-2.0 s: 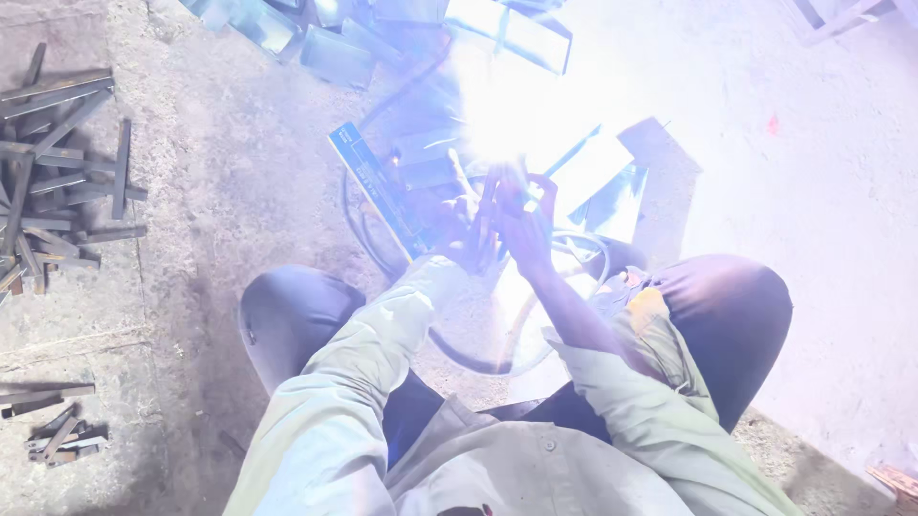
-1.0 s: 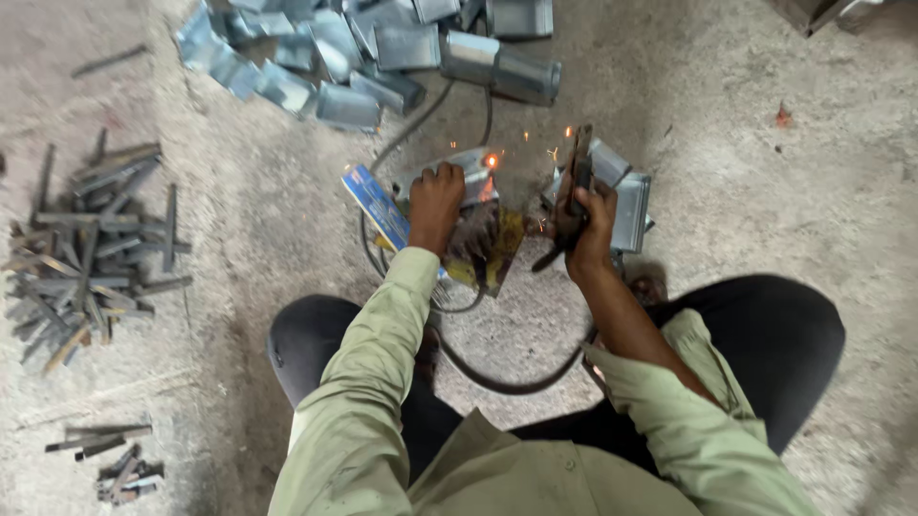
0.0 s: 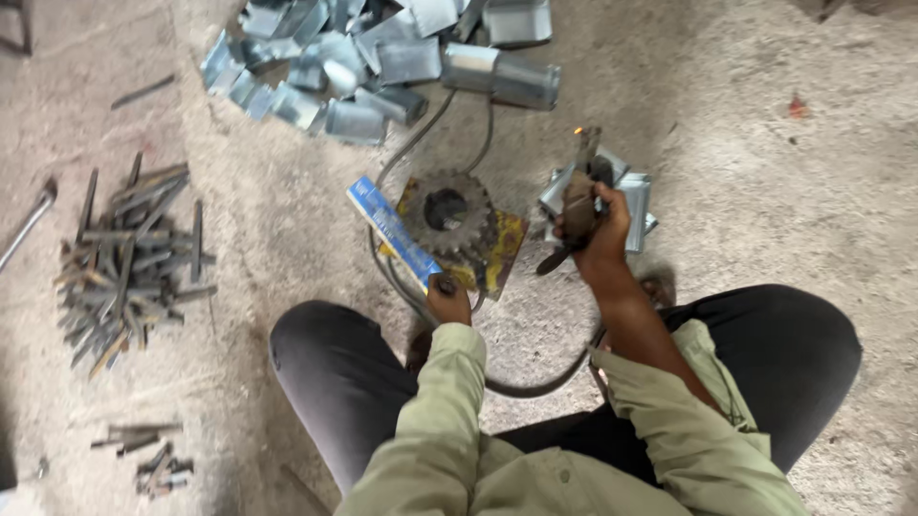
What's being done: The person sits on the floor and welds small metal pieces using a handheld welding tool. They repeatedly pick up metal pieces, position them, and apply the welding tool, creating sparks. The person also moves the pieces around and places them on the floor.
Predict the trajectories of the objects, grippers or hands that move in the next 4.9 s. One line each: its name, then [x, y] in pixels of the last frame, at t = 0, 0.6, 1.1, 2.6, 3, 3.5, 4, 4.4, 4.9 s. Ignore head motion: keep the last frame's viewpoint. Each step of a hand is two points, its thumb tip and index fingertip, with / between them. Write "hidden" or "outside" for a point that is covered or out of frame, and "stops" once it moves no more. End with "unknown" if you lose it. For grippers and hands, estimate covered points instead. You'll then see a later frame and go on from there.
welding electrode holder: [581, 193] [573, 185] [583, 180] [618, 170] [637, 178] [550, 161] [551, 163] [545, 166] [538, 171]
long welding rod: hidden hidden hidden [497, 282] [454, 217] [393, 127] [410, 160] [386, 163] [376, 165]
left hand: [455, 269]/[446, 270] [459, 304]/[460, 304] [549, 373]/[558, 371] [458, 303]/[467, 288] [400, 208]/[406, 194] [409, 176]/[410, 154] [392, 176]/[390, 167] [379, 179]/[379, 162] [375, 181]/[375, 161]
right hand: [604, 185]/[576, 185] [593, 182]/[564, 185] [566, 187]/[572, 176] [599, 199]/[621, 169] [606, 198]/[625, 175] [541, 194]/[557, 154] [543, 207]/[538, 175] [537, 209]/[535, 173] [532, 212]/[543, 163]

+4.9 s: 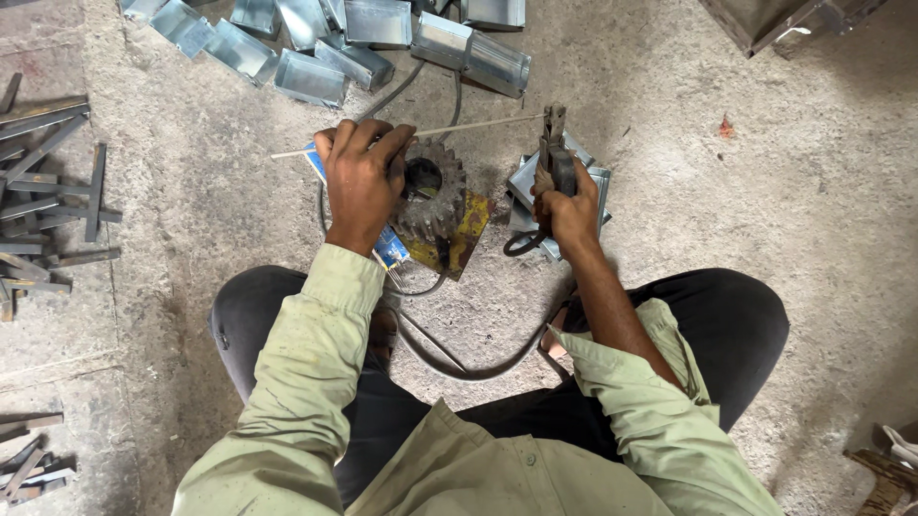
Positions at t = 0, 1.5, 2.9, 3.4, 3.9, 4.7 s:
welding electrode holder: [555, 161] [837, 173] [566, 261] [547, 262] [553, 243] [496, 337]
long welding rod: [409, 135] hidden [496, 235] hidden hidden [454, 300]
galvanized metal channel piece: [534, 175] [556, 194] [411, 184] stops
left hand: [403, 152]/[410, 131] [513, 203]/[526, 181] [380, 138]/[370, 115] [374, 135]/[364, 120] [372, 138]/[364, 115] [378, 137]/[370, 122]
right hand: [548, 201]/[558, 154] [815, 181]/[849, 162] [556, 297]/[575, 230] [535, 299]/[548, 233] [540, 276]/[553, 229] [521, 360]/[488, 308]

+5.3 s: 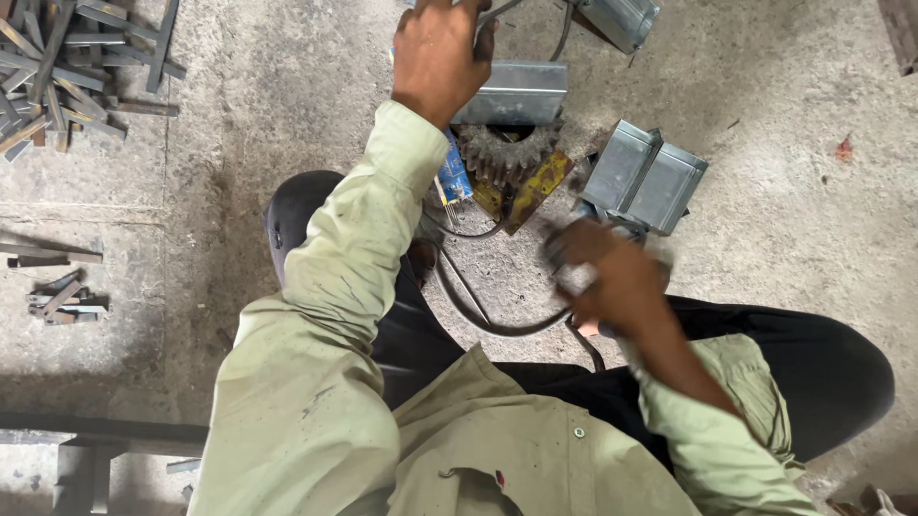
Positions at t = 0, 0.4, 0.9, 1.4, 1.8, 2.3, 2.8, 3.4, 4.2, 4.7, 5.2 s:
welding electrode holder: [577, 261] [662, 209] [615, 201] [605, 210] [657, 205] [734, 214] [737, 207] [739, 207] [731, 205] [735, 211] [749, 208]
long welding rod: [522, 209] [536, 191] [554, 168] [588, 151] [620, 135] [669, 111] [670, 104] [683, 103] [673, 104] [674, 109] [692, 98]
left hand: [488, 27]/[479, 9] [486, 14]/outside [486, 21]/[477, 0] [485, 25]/outside [481, 61]/[479, 36] [486, 133]/[492, 100] [488, 135]/[496, 99] [490, 134]/[496, 95] [490, 133]/[497, 95] [479, 106]/[483, 73] [459, 38]/[459, 4]
right hand: [562, 278]/[559, 243] [649, 199]/[699, 167] [592, 233]/[633, 179] [579, 237]/[609, 185] [632, 232]/[681, 182] [686, 239]/[778, 193] [684, 233]/[774, 184] [684, 232]/[781, 185] [682, 229]/[773, 182] [681, 235]/[773, 190] [694, 236]/[778, 190]

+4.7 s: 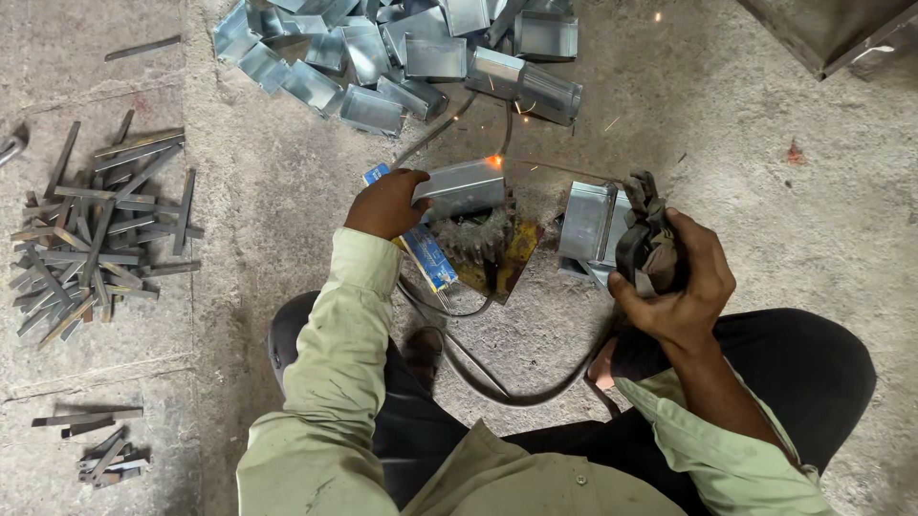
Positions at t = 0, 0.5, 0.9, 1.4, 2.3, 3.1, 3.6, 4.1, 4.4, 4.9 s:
welding electrode holder: [650, 238] [660, 233] [704, 223] [689, 231] [631, 262] [647, 254] [664, 239] [650, 251] [646, 251] [631, 250]
long welding rod: [565, 171] [576, 158] [610, 117] [629, 139] [555, 184] [571, 178] [584, 155] [576, 176] [574, 174] [559, 178]
galvanized metal channel piece: [460, 188] [450, 186] [465, 189] [471, 147] [457, 159] [456, 153] [450, 181] [471, 184] [473, 184] [462, 179]
left hand: [429, 205]/[426, 178] [393, 162]/[387, 137] [456, 180]/[442, 137] [472, 154]/[460, 150] [453, 159]/[454, 161] [451, 149]/[455, 154] [473, 204]/[470, 203] [475, 164]/[475, 160] [458, 167]/[461, 145] [422, 141]/[433, 125]
right hand: [614, 270]/[672, 212] [626, 268]/[676, 211] [649, 257]/[735, 214] [631, 258]/[706, 215] [606, 288]/[645, 226] [607, 280]/[647, 235] [620, 269]/[677, 211] [620, 279]/[665, 219] [615, 278]/[662, 220] [601, 279]/[645, 220]

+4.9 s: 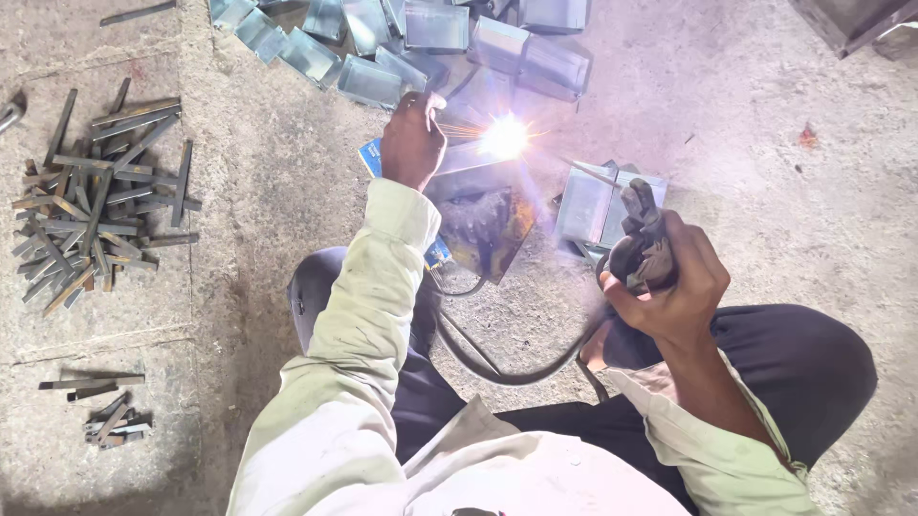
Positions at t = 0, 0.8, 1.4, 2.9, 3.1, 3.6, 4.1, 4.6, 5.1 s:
welding electrode holder: [643, 241] [643, 236] [674, 231] [638, 242] [635, 239] [639, 238] [638, 253] [765, 246] [900, 211]
long welding rod: [571, 163] [570, 159] [605, 144] [570, 172] [563, 170] [564, 164] [565, 174] [700, 135] [864, 80]
galvanized metal channel piece: [470, 166] [470, 166] [476, 166] [459, 141] [454, 142] [451, 147] [451, 152] [460, 126] hidden
galvanized metal channel piece: [585, 202] [585, 202] [585, 202] [585, 202] [585, 202] [585, 202] [585, 202] [585, 202] [622, 194]
left hand: [428, 121]/[440, 104] [421, 110]/[431, 101] [472, 154]/[459, 113] [442, 145]/[449, 158] [436, 143]/[447, 155] [442, 145]/[448, 148] [440, 147]/[444, 149] [423, 90]/[419, 95] [607, 210]/[605, 167]
right hand: [611, 270]/[659, 210] [610, 264]/[648, 213] [627, 258]/[694, 201] [604, 272]/[639, 221] [603, 266]/[643, 211] [606, 268]/[660, 208] [609, 277]/[658, 217] [714, 260]/[782, 221] [814, 223]/[909, 197]

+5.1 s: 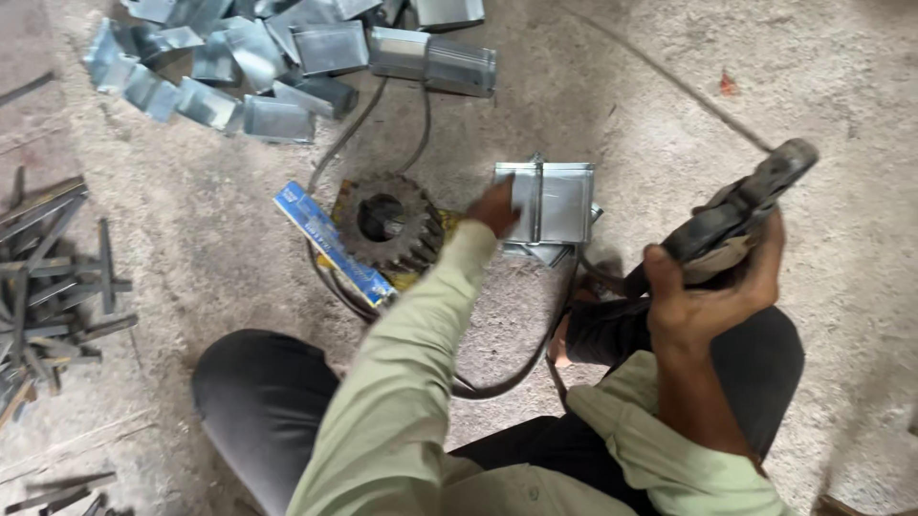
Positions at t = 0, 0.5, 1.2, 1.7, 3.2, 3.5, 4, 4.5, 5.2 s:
welding electrode holder: [734, 215] [721, 190] [536, 198] [486, 235] [476, 226] [471, 224] [496, 216] [489, 224] [469, 219]
long welding rod: [674, 79] [644, 54] [445, 108] [394, 167] [394, 162] [389, 162] [407, 142] [403, 159] [392, 163]
galvanized metal channel piece: [516, 201] [528, 214] [358, 216] [323, 187] [326, 184] [326, 184] [346, 183] [338, 168] [337, 157]
left hand: [523, 206]/[512, 162] [520, 245]/[527, 229] [346, 207]/[313, 178] [311, 214]/[275, 172] [244, 183]/[232, 170] [248, 181]/[233, 170] [354, 189]/[317, 142] [343, 162]/[332, 158] [348, 158]/[347, 158]
right hand: [652, 243]/[747, 194] [652, 214]/[734, 161] [500, 226]/[551, 161] [459, 270]/[488, 201] [453, 259]/[481, 196] [449, 259]/[477, 196] [471, 251]/[505, 187] [467, 260]/[495, 190] [454, 259]/[476, 192]

